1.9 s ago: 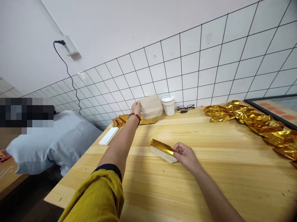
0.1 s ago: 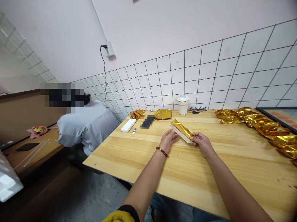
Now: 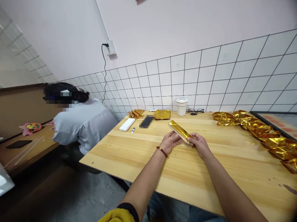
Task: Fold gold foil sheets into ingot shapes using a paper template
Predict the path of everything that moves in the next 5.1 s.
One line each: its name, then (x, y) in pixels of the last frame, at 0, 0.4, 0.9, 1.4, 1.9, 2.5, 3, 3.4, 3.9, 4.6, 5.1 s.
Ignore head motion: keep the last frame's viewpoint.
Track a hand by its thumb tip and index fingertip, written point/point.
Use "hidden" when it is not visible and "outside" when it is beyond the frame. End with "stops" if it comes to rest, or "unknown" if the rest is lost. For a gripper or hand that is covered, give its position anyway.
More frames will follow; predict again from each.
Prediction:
folded gold foil sheet: (180, 131) (177, 133) (178, 136) (176, 137) (178, 133) (178, 133) (178, 135) (179, 135) (177, 139) (176, 134) (176, 133)
left hand: (178, 135)/(178, 132) (180, 135)/(180, 134) (175, 131)/(175, 132) (169, 128)/(169, 129) (176, 131)/(178, 133) (176, 132)/(177, 132) (178, 134)/(177, 134) (179, 134)/(178, 134) (173, 129)/(173, 131) (179, 134)/(178, 132) (180, 134)/(178, 133)
right hand: (187, 138)/(190, 136) (184, 139)/(187, 139) (183, 139)/(186, 142) (184, 140)/(187, 141) (188, 135)/(189, 138) (190, 134)/(187, 136) (182, 142)/(184, 138) (181, 143)/(184, 145) (181, 145)/(185, 148) (184, 139)/(186, 142) (183, 141)/(184, 140)

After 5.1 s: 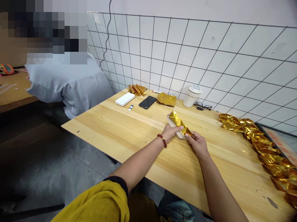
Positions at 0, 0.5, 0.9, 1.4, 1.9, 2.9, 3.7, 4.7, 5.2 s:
folded gold foil sheet: (179, 125) (178, 123) (179, 124) (178, 124) (183, 128) (192, 131) (183, 126) stops
left hand: (185, 127)/(182, 125) (183, 124)/(181, 125) (183, 124)/(181, 125) (185, 126)/(182, 127) (189, 133)/(187, 133) (186, 127)/(183, 127) (179, 119)/(177, 123) (180, 121)/(178, 125) (182, 123)/(181, 125)
right hand: (185, 135)/(185, 134) (187, 134)/(186, 134) (191, 133)/(188, 137) (185, 135)/(186, 136) (185, 136)/(187, 137) (190, 133)/(193, 134) (193, 132)/(197, 123) (184, 136)/(183, 134) (184, 135)/(187, 128)

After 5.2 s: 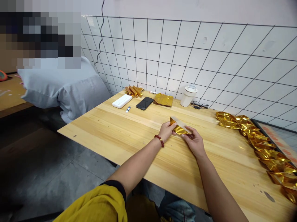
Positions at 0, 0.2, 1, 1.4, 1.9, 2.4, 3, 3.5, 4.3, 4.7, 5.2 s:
folded gold foil sheet: (180, 127) (182, 127) (184, 125) (184, 125) (182, 125) (184, 124) (186, 127) (186, 129) (184, 131) stops
left hand: (179, 123)/(178, 125) (180, 123)/(179, 125) (184, 129)/(183, 128) (187, 136)/(184, 137) (187, 134)/(184, 136) (185, 134)/(184, 130) (177, 122)/(176, 123) (181, 126)/(179, 126) (178, 127)/(178, 125) stops
right hand: (182, 134)/(184, 127) (182, 135)/(188, 125) (187, 132)/(189, 130) (188, 132)/(189, 132) (188, 132)/(189, 131) (188, 132)/(188, 132) (190, 132)/(191, 132) (192, 130)/(193, 131) stops

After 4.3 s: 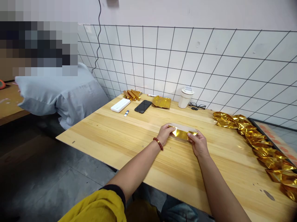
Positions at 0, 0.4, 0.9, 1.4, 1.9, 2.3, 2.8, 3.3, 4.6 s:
folded gold foil sheet: (182, 133) (182, 133) (183, 134) (183, 134) (184, 134) (183, 134) (182, 129) (179, 127) (179, 130)
left hand: (176, 129)/(176, 127) (175, 129)/(175, 128) (177, 130)/(177, 129) (176, 131)/(179, 128) (176, 131)/(178, 129) (174, 130)/(176, 128) (171, 124)/(173, 124) (181, 129)/(180, 130) (170, 119)/(172, 123)

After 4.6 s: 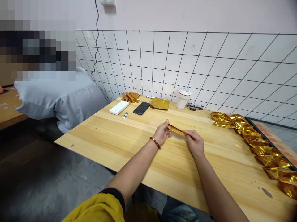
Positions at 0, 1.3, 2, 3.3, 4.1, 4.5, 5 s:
folded gold foil sheet: (177, 130) (180, 135) (179, 134) (180, 131) (182, 134) stops
left hand: (168, 120)/(170, 124) (179, 130)/(179, 132) (170, 121)/(174, 128) (176, 126)/(173, 129) (180, 130)/(179, 133) (183, 132)/(180, 135) (182, 132)/(180, 135)
right hand: (186, 134)/(184, 132) (184, 133)/(185, 133) (191, 131)/(186, 133) (189, 131)/(189, 136) (184, 133)/(184, 132) stops

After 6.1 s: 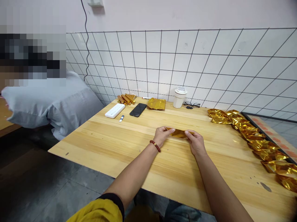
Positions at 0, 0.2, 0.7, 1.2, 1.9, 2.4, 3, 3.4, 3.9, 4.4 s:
left hand: (176, 130)/(173, 130) (176, 129)/(174, 129) (172, 126)/(170, 126) (175, 129)/(173, 129) (178, 131)/(176, 130) (180, 134)/(179, 134) (177, 131)/(175, 130) (176, 130)/(175, 130) (173, 126)/(172, 128) (172, 126)/(172, 127)
right hand: (185, 132)/(185, 132) (187, 131)/(186, 131) (190, 129)/(188, 131) (187, 130)/(185, 130) (182, 134)/(182, 131) (179, 135)/(179, 134) (181, 134)/(181, 133) (183, 133)/(182, 133) (187, 131)/(187, 131) (188, 130)/(187, 130)

